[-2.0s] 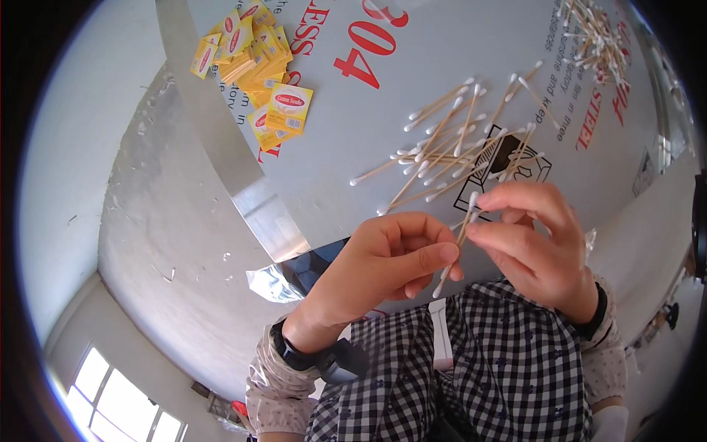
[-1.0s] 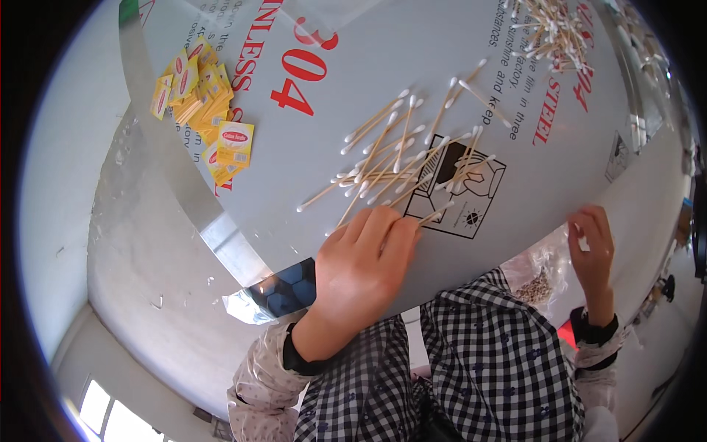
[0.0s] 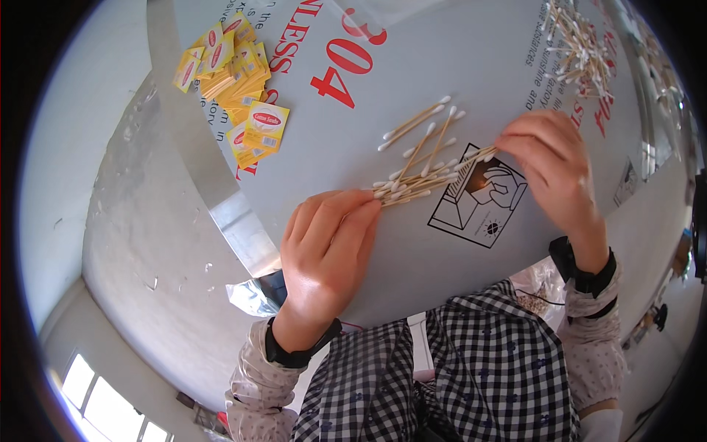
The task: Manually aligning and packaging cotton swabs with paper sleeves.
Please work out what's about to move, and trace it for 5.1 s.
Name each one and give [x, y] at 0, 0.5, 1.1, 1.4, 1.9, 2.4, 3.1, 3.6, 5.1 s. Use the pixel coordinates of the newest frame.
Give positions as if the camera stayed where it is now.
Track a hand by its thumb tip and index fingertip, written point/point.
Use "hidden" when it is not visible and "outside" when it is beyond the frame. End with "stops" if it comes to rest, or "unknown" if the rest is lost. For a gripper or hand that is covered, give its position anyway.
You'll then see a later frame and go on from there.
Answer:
bunch of wooden cotton swabs: [411, 186] [426, 234] [412, 182] [410, 179] [406, 187] [386, 180] [396, 168] [420, 165] [400, 182]
left hand: [368, 218]/[369, 203] [377, 261]/[391, 249] [380, 212]/[385, 200] [380, 211]/[383, 200] [368, 232]/[370, 228] [385, 258]/[392, 249] [387, 214]/[388, 204] [440, 199]/[383, 113] [335, 220]/[292, 120]
right hand: [517, 150]/[511, 143] [504, 72]/[502, 66] [446, 173]/[421, 157] [431, 186]/[414, 167] [449, 176]/[443, 163] [428, 168]/[418, 158] [449, 216]/[457, 208] [480, 172]/[482, 166] [462, 58]/[454, 49]

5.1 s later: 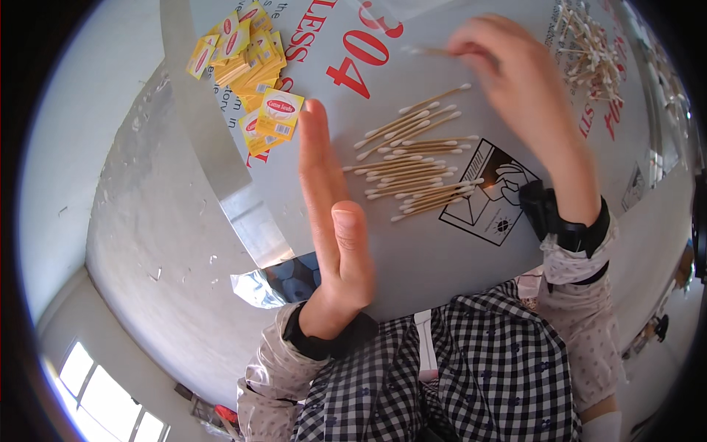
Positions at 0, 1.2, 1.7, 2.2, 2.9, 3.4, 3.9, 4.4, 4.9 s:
bunch of wooden cotton swabs: [411, 175] [411, 175] [416, 171] [405, 170] [414, 174] [411, 170] [417, 161] stops
right hand: [474, 56]/[466, 45] [422, 103]/[404, 66] [405, 96]/[394, 93] [487, 112]/[437, 55] [481, 196]/[484, 155] [501, 201]/[500, 169] [529, 183]/[510, 120] [516, 199]/[486, 117] [459, 246]/[444, 224]

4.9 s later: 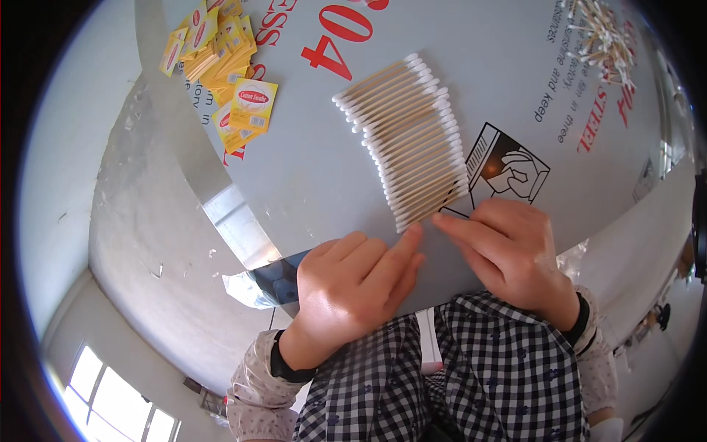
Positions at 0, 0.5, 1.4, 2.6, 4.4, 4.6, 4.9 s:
bunch of wooden cotton swabs: [409, 141] [404, 125] [407, 136] [401, 133] [409, 128] [392, 135] [399, 128]
left hand: [399, 254]/[416, 226] [461, 259]/[432, 162] [422, 309]/[289, 154] [448, 281]/[432, 205] [460, 264]/[427, 173] [448, 262]/[405, 176] [449, 260]/[409, 173]
right hand: [464, 242]/[446, 218] [508, 183]/[495, 171] [553, 149]/[518, 95] [513, 162]/[508, 154] [537, 163]/[544, 154] [616, 223]/[624, 212] [604, 224]/[606, 218]

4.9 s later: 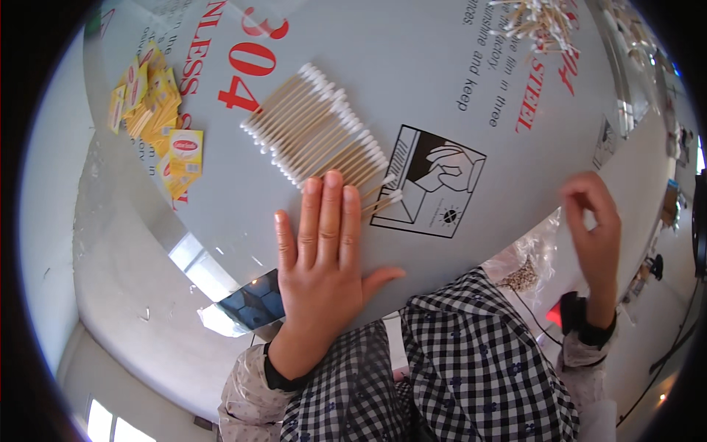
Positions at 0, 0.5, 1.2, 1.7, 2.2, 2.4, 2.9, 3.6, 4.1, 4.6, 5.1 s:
bunch of wooden cotton swabs: [326, 144] [330, 142] [327, 143] [331, 144] [332, 146] [331, 148] [344, 166] [355, 178] [356, 183] [370, 203] [364, 235]
bunch of wooden cotton swabs: hidden hidden hidden hidden hidden hidden [303, 106] [297, 107] [289, 110] [285, 118] [285, 118]
left hand: [401, 265]/[342, 187] [407, 269]/[345, 184] [410, 271]/[346, 185] [409, 271]/[347, 185] [410, 271]/[350, 186] [408, 270]/[348, 185] [404, 243]/[313, 145] [404, 241]/[316, 146] [404, 248]/[322, 159] [411, 269]/[340, 185] [408, 296]/[346, 207]
right hand: [567, 200]/[567, 193] [427, 156]/[412, 158] [429, 162]/[411, 167] [421, 149]/[401, 151] [416, 137]/[395, 139] [409, 126]/[388, 130] [414, 126]/[390, 129] [401, 107]/[373, 111] [374, 105]/[352, 100] [463, 114]/[418, 90] [416, 203]/[354, 153]

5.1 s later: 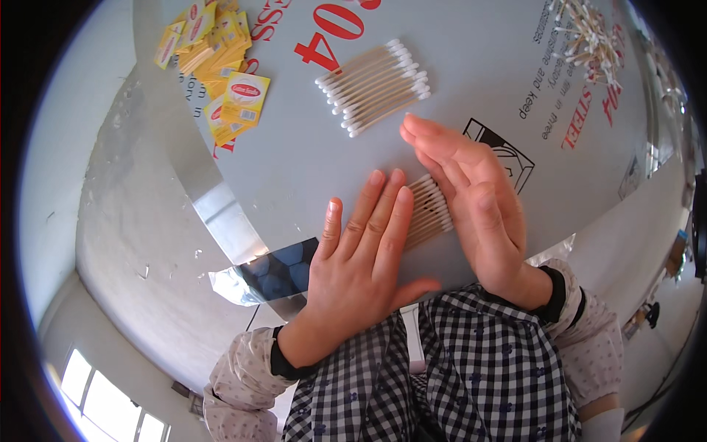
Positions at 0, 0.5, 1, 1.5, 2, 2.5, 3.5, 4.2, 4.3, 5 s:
bunch of wooden cotton swabs: [420, 212] [399, 252] [399, 252] [408, 196] [337, 238] [304, 239] [309, 232] [293, 237] [290, 238] [284, 250]
left hand: [435, 285]/[396, 187] outside/[111, 411] outside [360, 361]/[358, 352] [291, 316]/[277, 279] [252, 305]/[234, 240] [259, 253]/[225, 226] [282, 277]/[251, 241] stops

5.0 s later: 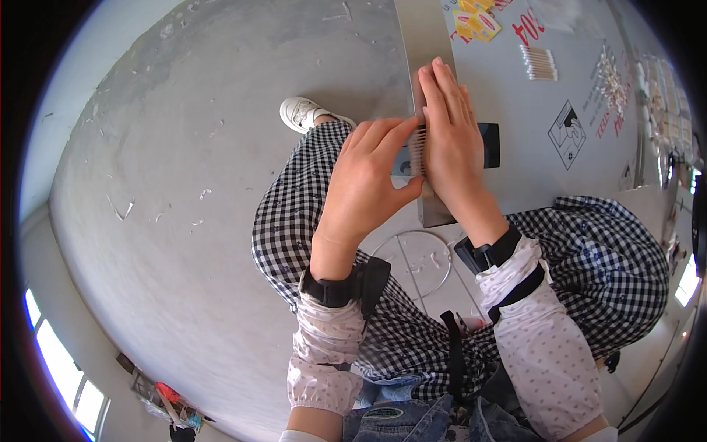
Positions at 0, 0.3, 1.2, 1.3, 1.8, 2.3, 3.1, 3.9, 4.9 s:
yellow paper label: [486, 27] [486, 27] [483, 26] [483, 26] [482, 26] [484, 28] [482, 36] [430, 148] [416, 151]
left hand: [413, 176]/[418, 122] [414, 176]/[422, 121] [413, 152]/[389, 155] [414, 153]/[388, 157] [414, 154]/[388, 152] [410, 147]/[391, 153] [410, 145]/[388, 155] [415, 141]/[382, 151] [415, 137]/[385, 147]
right hand: [432, 112]/[428, 69] [427, 111]/[426, 69] [476, 34]/[487, 16] [476, 36]/[489, 20] [480, 34]/[491, 25] [491, 54]/[497, 38] [482, 40]/[491, 32] [441, 138]/[452, 134] [431, 143]/[440, 136]

